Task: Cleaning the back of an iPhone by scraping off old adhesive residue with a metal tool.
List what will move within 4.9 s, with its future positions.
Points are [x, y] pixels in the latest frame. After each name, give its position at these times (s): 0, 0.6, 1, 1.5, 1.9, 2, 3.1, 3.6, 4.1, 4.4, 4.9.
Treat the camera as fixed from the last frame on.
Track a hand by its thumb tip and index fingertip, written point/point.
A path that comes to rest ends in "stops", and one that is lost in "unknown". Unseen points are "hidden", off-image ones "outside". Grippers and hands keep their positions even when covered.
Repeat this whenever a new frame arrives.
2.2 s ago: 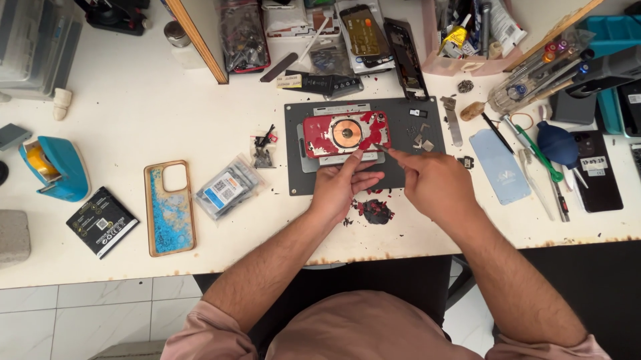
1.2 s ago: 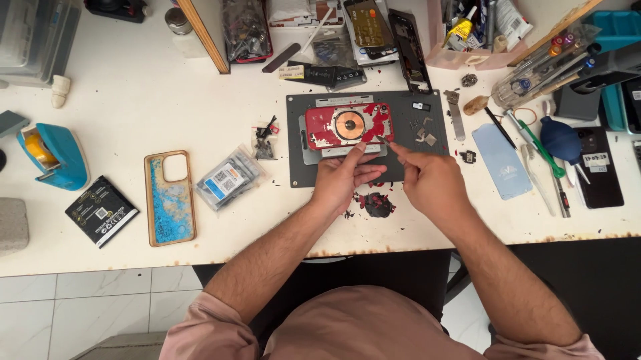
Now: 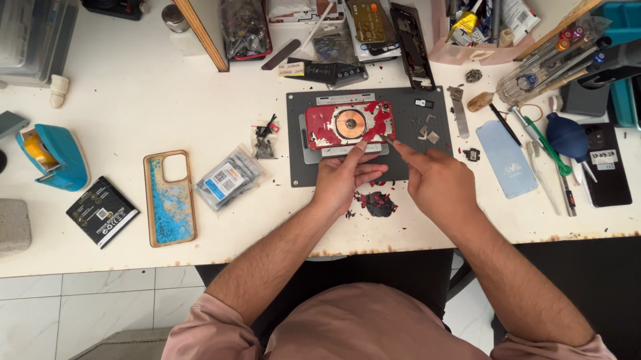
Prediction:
metal scalpel scraper: [389, 140] [387, 140] [389, 141] [387, 140] [405, 152] [403, 151] [391, 143] stops

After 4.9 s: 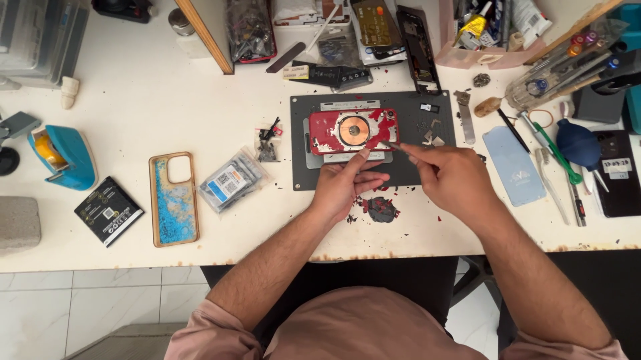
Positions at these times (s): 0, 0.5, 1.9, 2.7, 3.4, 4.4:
left hand: [369, 151]/[375, 160] [368, 150]/[375, 159] [369, 151]/[374, 159] [368, 149]/[375, 159] [344, 148]/[371, 154] [350, 152]/[363, 157]
right hand: [417, 159]/[406, 146] [413, 159]/[403, 151] [416, 165]/[398, 157] [411, 159]/[396, 151] [405, 154]/[398, 148] [417, 156]/[410, 142]

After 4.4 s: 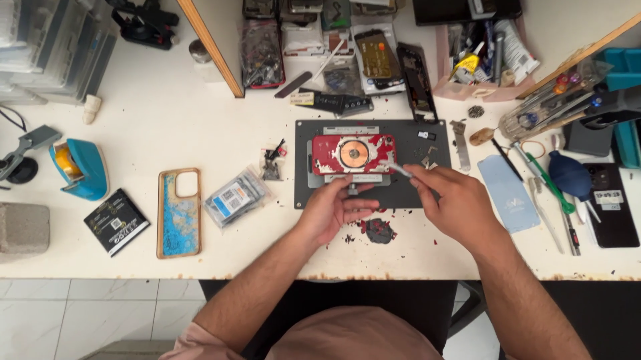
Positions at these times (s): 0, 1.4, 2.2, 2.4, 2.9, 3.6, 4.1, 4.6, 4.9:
metal scalpel scraper: [402, 171] [387, 175] [385, 175] [383, 176] stops
right hand: [413, 183]/[406, 170] [410, 193]/[397, 183] [404, 185]/[397, 176] [400, 185]/[396, 177] [398, 185]/[392, 178] [400, 184]/[390, 179] [399, 181]/[392, 176] [402, 181]/[390, 174] [402, 176]/[392, 173]

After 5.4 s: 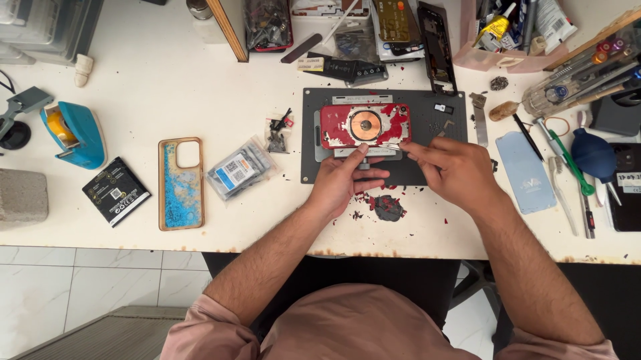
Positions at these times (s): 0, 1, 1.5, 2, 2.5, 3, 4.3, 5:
right hand: [414, 152]/[405, 149] [412, 154]/[401, 151] [414, 147]/[406, 145] [413, 150]/[406, 144] [409, 157]/[401, 151] [414, 157]/[407, 151] [407, 169]/[402, 155] [410, 171]/[405, 156]

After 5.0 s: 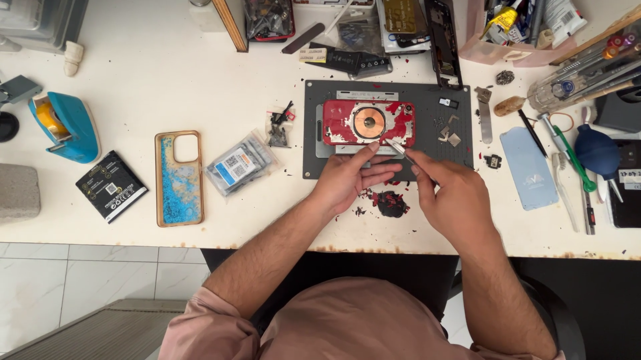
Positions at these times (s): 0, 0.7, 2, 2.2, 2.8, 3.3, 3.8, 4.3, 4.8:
metal scalpel scraper: [400, 150] [400, 152] [405, 148] [404, 152] [402, 149] [408, 151] [435, 154] [438, 65] [406, 70]
left hand: [380, 142]/[385, 153] [381, 147]/[388, 154] [380, 143]/[388, 153] [379, 142]/[387, 155] [380, 144]/[388, 155] [375, 139]/[387, 155] [372, 157]/[383, 162] [362, 164]/[362, 155] [345, 144]/[356, 155]
right hand: [416, 169]/[410, 153] [421, 172]/[408, 159] [420, 164]/[415, 153] [420, 167]/[412, 156] [422, 170]/[414, 159] [425, 165]/[416, 152] [432, 162]/[434, 155] [415, 88]/[439, 97] [396, 100]/[418, 98]

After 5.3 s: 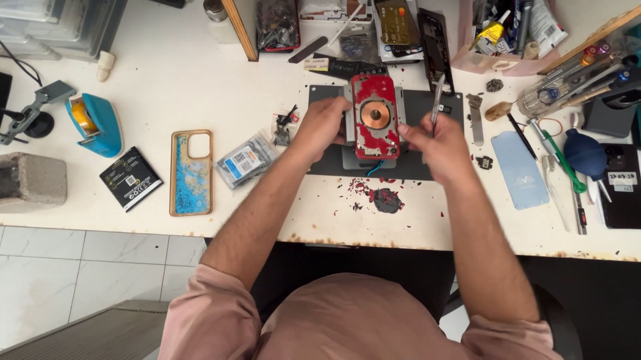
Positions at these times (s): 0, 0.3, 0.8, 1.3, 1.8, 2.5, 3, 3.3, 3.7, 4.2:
metal scalpel scraper: [438, 100] [432, 111] [450, 118] [428, 127] [434, 167] [439, 180] stops
small wooden brush: [498, 110] [498, 110] [498, 110] [498, 110] [498, 110] [502, 107] [412, 89] [401, 88] [390, 85] [386, 83]
left hand: [353, 101]/[353, 110] [354, 107]/[355, 114] [350, 110]/[349, 118] [348, 116]/[342, 102] [309, 115]/[311, 113] [316, 121]/[310, 141] [305, 163]/[308, 154] [299, 163]/[304, 158] stops
right hand: [401, 128]/[429, 133] [400, 135]/[423, 141] [432, 143]/[443, 149] [435, 145]/[433, 135] [439, 183]/[441, 173] [488, 111]/[501, 112] [404, 105]/[420, 82] [402, 85]/[400, 80] [392, 78]/[392, 80] [387, 77]/[389, 81]

